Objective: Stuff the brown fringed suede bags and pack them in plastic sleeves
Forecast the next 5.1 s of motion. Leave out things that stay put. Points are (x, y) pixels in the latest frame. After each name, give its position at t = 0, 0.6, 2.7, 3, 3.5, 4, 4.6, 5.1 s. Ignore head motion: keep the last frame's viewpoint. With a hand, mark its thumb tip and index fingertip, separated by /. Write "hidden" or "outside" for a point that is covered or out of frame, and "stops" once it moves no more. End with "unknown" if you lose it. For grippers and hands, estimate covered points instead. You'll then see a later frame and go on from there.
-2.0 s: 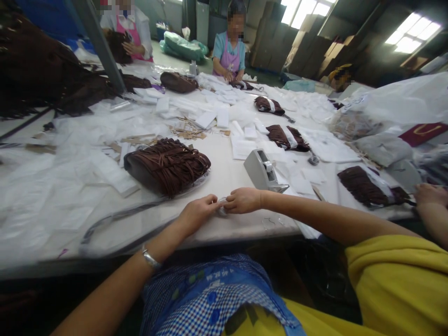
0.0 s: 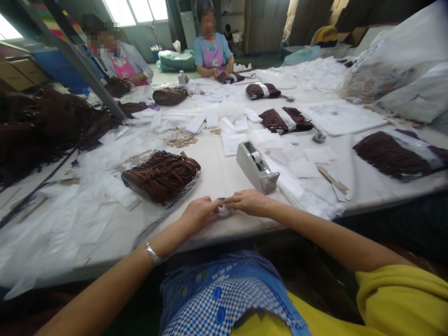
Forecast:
plastic-wrapped bag strap: (223, 207) (220, 210) (226, 214) (230, 214) (231, 215) (226, 213) (238, 206) (237, 203)
left hand: (218, 214)/(221, 210) (221, 219)/(220, 215) (225, 223)/(227, 222) (228, 226)/(229, 220) (231, 231)/(232, 223) (225, 227)/(226, 220) (225, 222)/(227, 217) (225, 222)/(227, 216)
right hand: (233, 210)/(224, 209) (230, 213)/(220, 212) (238, 220)/(230, 219) (243, 215)/(233, 217) (242, 220)/(236, 221) (236, 222)/(228, 219) (250, 207)/(244, 209) (249, 205)/(244, 206)

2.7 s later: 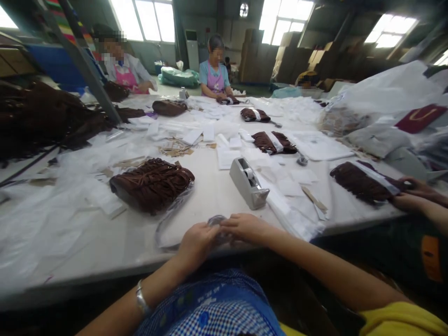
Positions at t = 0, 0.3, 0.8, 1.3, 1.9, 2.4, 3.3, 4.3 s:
plastic-wrapped bag strap: (218, 228) (221, 228) (223, 229) (218, 227) (230, 219) (229, 217) (233, 219) (223, 223)
left hand: (216, 237)/(218, 237) (219, 240)/(221, 233) (222, 246)/(223, 238) (216, 241)/(217, 234) (216, 236)/(218, 231) (216, 236)/(219, 230) (221, 236)/(224, 236) (218, 233)/(222, 231)
right hand: (229, 235)/(221, 233) (234, 229)/(225, 232) (233, 234)/(227, 236) (227, 237)/(219, 233) (242, 222)/(236, 224) (240, 220)/(235, 220) (244, 225)/(240, 226) (231, 236)/(226, 231)

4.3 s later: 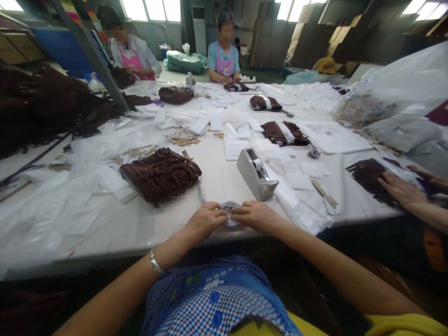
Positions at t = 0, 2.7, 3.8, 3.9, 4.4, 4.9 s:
plastic-wrapped bag strap: (230, 213) hidden (163, 226) (161, 226) (159, 228) (157, 230)
small white and tan paper strip: hidden (164, 134) (158, 234) (156, 235) (164, 242) (157, 245)
right hand: (238, 225)/(232, 220) (170, 136)/(165, 137) (163, 238)/(165, 242) (163, 239)/(164, 242) (162, 234)/(159, 237) (157, 244)/(155, 239)

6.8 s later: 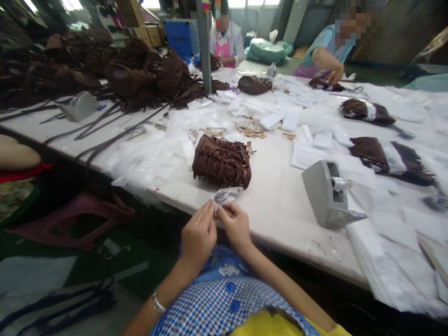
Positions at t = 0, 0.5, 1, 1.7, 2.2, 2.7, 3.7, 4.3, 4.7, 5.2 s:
brown fringed suede bag: (222, 162) (222, 162) (222, 162) (222, 162) (222, 162) (222, 162) (222, 162) (222, 162) (222, 162) (250, 172)
plastic-wrapped bag strap: (223, 198) (230, 195) (234, 198) (236, 198) (235, 195) (239, 198) (238, 200) (247, 201) (300, 172) (297, 162)
small white and tan paper strip: (216, 206) (222, 203) (228, 208) (229, 208) (229, 201) (232, 207) (233, 206) (243, 212) hidden hidden
piece of clear tape: hidden hidden hidden (361, 225) (338, 227) (236, 207) (234, 207) hidden hidden hidden
left hand: (211, 216)/(216, 202) (222, 208)/(222, 200) (230, 212)/(224, 203) (232, 213)/(226, 204) (232, 205)/(229, 199) (234, 211)/(232, 203) (234, 210)/(231, 202) (243, 216)/(238, 207) (202, 152)/(206, 137) (225, 178)/(221, 167)
right hand: (217, 206)/(219, 211) (225, 207)/(221, 209) (345, 202)/(345, 197) (371, 225)/(369, 227) (338, 221)/(342, 229) (237, 208)/(239, 214) (239, 208)/(237, 206) (243, 212)/(243, 203) (301, 187)/(292, 173) (259, 193)/(285, 173)

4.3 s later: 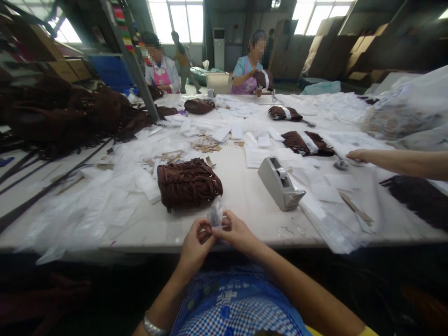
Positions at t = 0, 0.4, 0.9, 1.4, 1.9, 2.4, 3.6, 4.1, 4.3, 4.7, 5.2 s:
brown fringed suede bag: (189, 185) (189, 185) (215, 185) (225, 199) (226, 210) (219, 204) (221, 207) stops
plastic-wrapped bag strap: (216, 217) (253, 174) (248, 165) stops
left hand: (217, 233)/(211, 225) (160, 182)/(160, 166) (190, 201)/(185, 191) (212, 207)/(203, 201) (209, 219)/(203, 202) (197, 231)/(195, 211) (218, 227)/(210, 218) (227, 248)/(227, 240) (234, 248)/(235, 228) (230, 258)/(235, 241) (202, 236)/(208, 224)
right hand: (215, 230)/(214, 219) (258, 185)/(248, 176) (226, 204)/(242, 178) (241, 204)/(249, 186) (249, 215)/(248, 199) (250, 219)/(243, 215) (235, 226)/(236, 216) (237, 227)/(237, 225) (253, 226)/(253, 216) (237, 234)/(224, 228) (248, 227)/(238, 223)

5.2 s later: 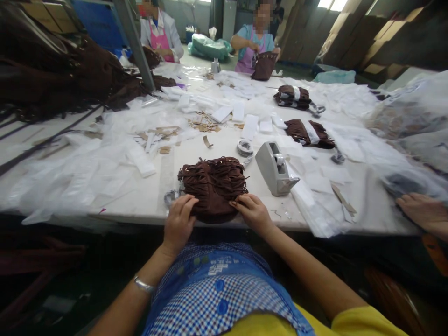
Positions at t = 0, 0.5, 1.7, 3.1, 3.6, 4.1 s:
left hand: (193, 211)/(199, 200) (184, 215)/(191, 217) (191, 190)/(185, 187) (221, 215)/(221, 192) (219, 216)/(223, 195) (221, 220)/(225, 201)
right hand: (239, 207)/(229, 202) (238, 205)/(230, 203) (237, 205)/(231, 203) (242, 200)/(240, 195) (239, 194)/(241, 186) (226, 199)/(221, 193)

